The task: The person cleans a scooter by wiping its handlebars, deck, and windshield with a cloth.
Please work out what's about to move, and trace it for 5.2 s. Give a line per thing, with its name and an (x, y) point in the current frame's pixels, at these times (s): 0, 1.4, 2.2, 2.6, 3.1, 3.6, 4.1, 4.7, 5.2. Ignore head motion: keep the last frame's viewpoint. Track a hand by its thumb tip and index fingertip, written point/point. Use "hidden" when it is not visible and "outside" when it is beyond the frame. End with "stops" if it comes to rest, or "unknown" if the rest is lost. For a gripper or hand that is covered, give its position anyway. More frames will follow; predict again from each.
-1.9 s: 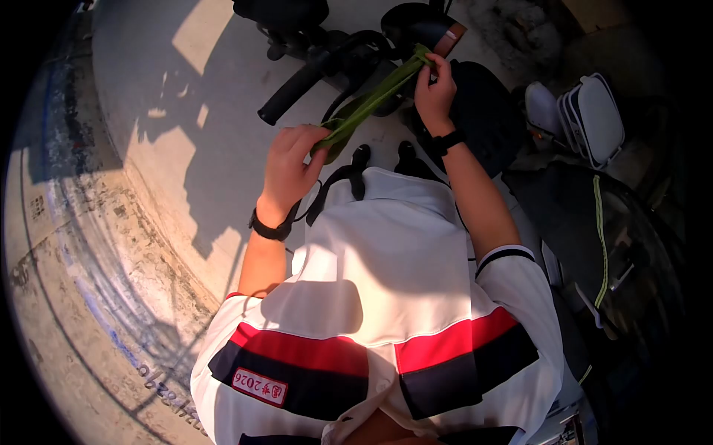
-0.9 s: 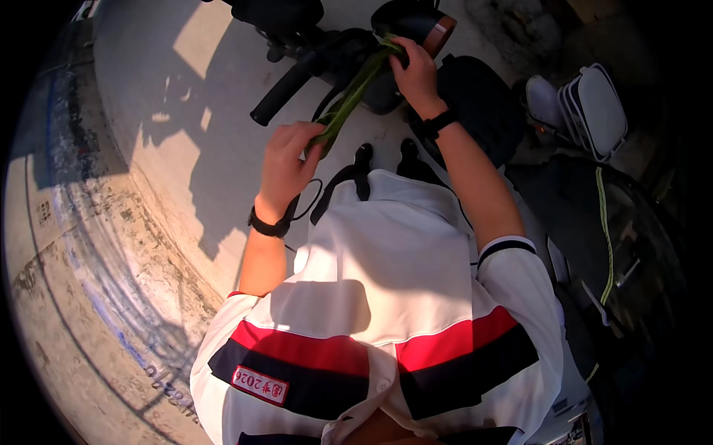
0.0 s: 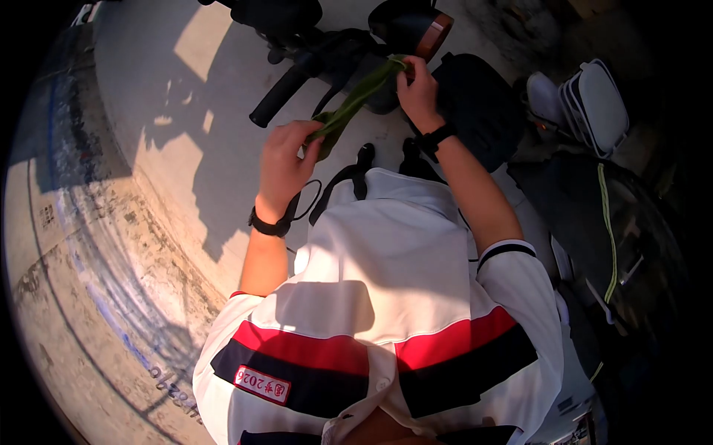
green cloth: (354, 100) (346, 109) (317, 109) (328, 98) (321, 102) (317, 108) (306, 114) stops
left hand: (313, 140)/(318, 126) (300, 134)/(304, 121) (279, 122)/(278, 111) (287, 119)/(286, 107) (289, 119)/(287, 106) (284, 116)/(281, 103) stops
right hand: (399, 71)/(401, 56) (395, 69)/(402, 53) (335, 41)/(321, 24) (376, 31)/(371, 28) (335, 46)/(327, 31) (349, 76)/(339, 66) (329, 70)/(310, 46) (356, 86)/(337, 66) (329, 71)/(309, 47)

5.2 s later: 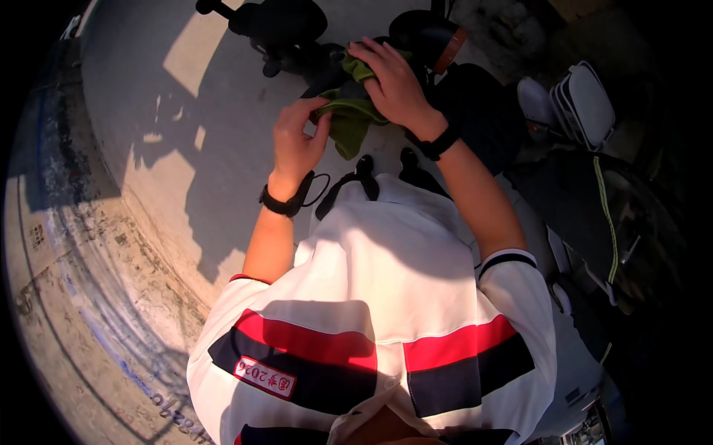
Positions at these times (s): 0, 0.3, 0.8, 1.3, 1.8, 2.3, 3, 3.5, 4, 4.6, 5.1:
green cloth: (351, 116) (355, 116) (354, 116) (363, 112) (352, 115) (353, 116) (351, 118) (352, 120) (370, 123) (372, 123) (431, 117)
left hand: (323, 113)/(324, 101) (323, 113)/(324, 101) (325, 116)/(324, 105) (321, 115)/(321, 104) (321, 116)/(321, 105) (321, 115)/(322, 103) (322, 119)/(322, 107) (325, 124)/(327, 113) (331, 133)/(333, 122) (337, 141)/(334, 128) (380, 103)/(356, 68)
right hand: (370, 76)/(353, 50) (395, 90)/(379, 73) (387, 80)/(376, 57) (414, 62)/(405, 49) (357, 74)/(351, 55) (371, 75)/(371, 63) (367, 77)/(366, 71) (371, 73)/(373, 59) (412, 85)/(417, 78) (413, 79)/(413, 70) (485, 117)/(488, 103)

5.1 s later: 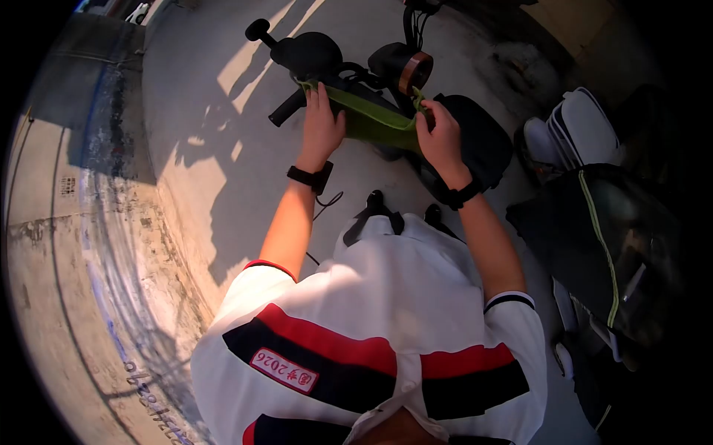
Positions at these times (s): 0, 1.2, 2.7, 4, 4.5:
green cloth: (373, 118) (448, 172) (451, 150) (444, 144) (441, 146)
left hand: (339, 111)/(318, 83) (410, 148)/(407, 147) (430, 172)/(434, 152) (426, 162)/(424, 134) (428, 161)/(426, 132)
right hand: (418, 114)/(421, 103) (468, 179)/(480, 169) (460, 155)/(469, 132) (455, 141)/(471, 124) (451, 142)/(460, 124)

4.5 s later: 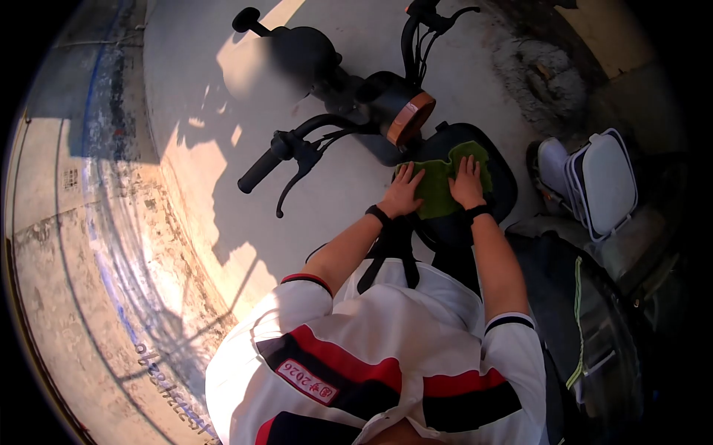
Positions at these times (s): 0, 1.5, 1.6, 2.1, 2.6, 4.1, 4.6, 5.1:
green cloth: (438, 185) (424, 192) (427, 191) (440, 169) (465, 188) (468, 228) (438, 210) (413, 189)
left hand: (421, 202)/(423, 169) (408, 206)/(414, 183) (411, 205)/(415, 180) (420, 200)/(420, 170) (435, 215)/(451, 190) (448, 253)/(460, 241) (415, 215)/(416, 196) (375, 177)/(375, 170)
right hand: (450, 179)/(464, 157) (421, 167)/(422, 150) (427, 164)/(430, 145) (457, 152)/(469, 135) (484, 192)/(502, 179) (471, 246)/(480, 224) (447, 233)/(454, 215) (426, 204)/(431, 188)

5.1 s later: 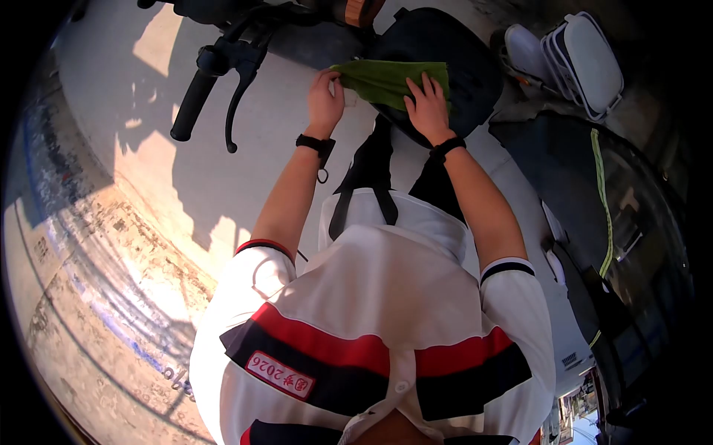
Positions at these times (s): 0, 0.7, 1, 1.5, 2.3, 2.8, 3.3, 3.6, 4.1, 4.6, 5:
green cloth: (388, 83) (401, 91) (420, 105) (448, 121) (417, 110) (447, 123) (467, 140) (458, 158) (453, 163) (519, 223) (573, 259)
left hand: (339, 80)/(336, 72) (361, 101)/(354, 91) (377, 123)/(376, 112) (413, 147)/(417, 141) (371, 115)/(378, 106) (416, 123)/(421, 116) (439, 151)/(442, 146) (430, 158)/(432, 152) (411, 160)/(414, 150) (504, 209)/(511, 202) (578, 235)/(586, 237)
right hand: (406, 97)/(407, 79) (423, 109)/(418, 84) (450, 122)/(438, 98) (475, 132)/(466, 110) (418, 122)/(426, 89) (465, 129)/(462, 114) (488, 150)/(489, 136) (478, 159)/(478, 148) (479, 171)/(485, 165) (533, 235)/(541, 232) (575, 269)/(581, 269)

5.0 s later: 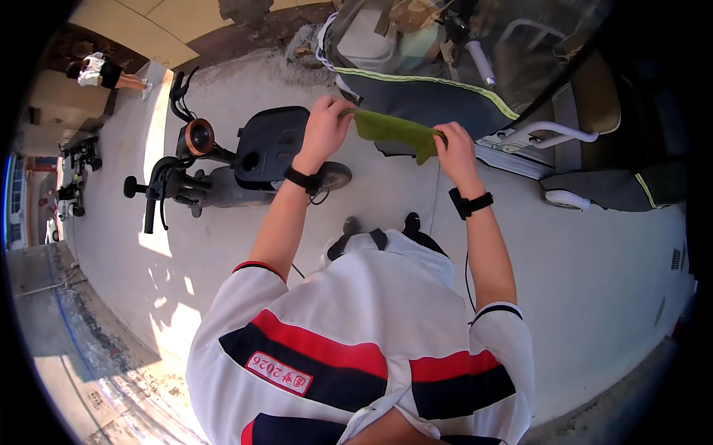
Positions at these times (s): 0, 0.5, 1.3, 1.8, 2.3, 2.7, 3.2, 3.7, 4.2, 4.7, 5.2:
green cloth: (396, 131) (426, 82) (380, 1) (457, 1) outside (495, 25) (494, 76) (484, 92) (511, 74) (490, 81) (511, 64)
left hand: (349, 116)/(352, 108) (370, 68)/(375, 58) outside (418, 11)/outside outside (454, 17)/outside (459, 65)/(468, 56) (472, 89)/(480, 78) (494, 75)/(505, 51) (483, 78)/(497, 60) (477, 66)/(486, 37)
right hand: (434, 137)/(438, 130) (478, 86)/(477, 76) (403, 2)/outside (495, 16)/(534, 7) outside (530, 46)/(550, 32) (530, 88)/(545, 82) (507, 96)/(516, 88) (530, 76)/(543, 63) (508, 97)/(509, 94) (532, 76)/(555, 71)

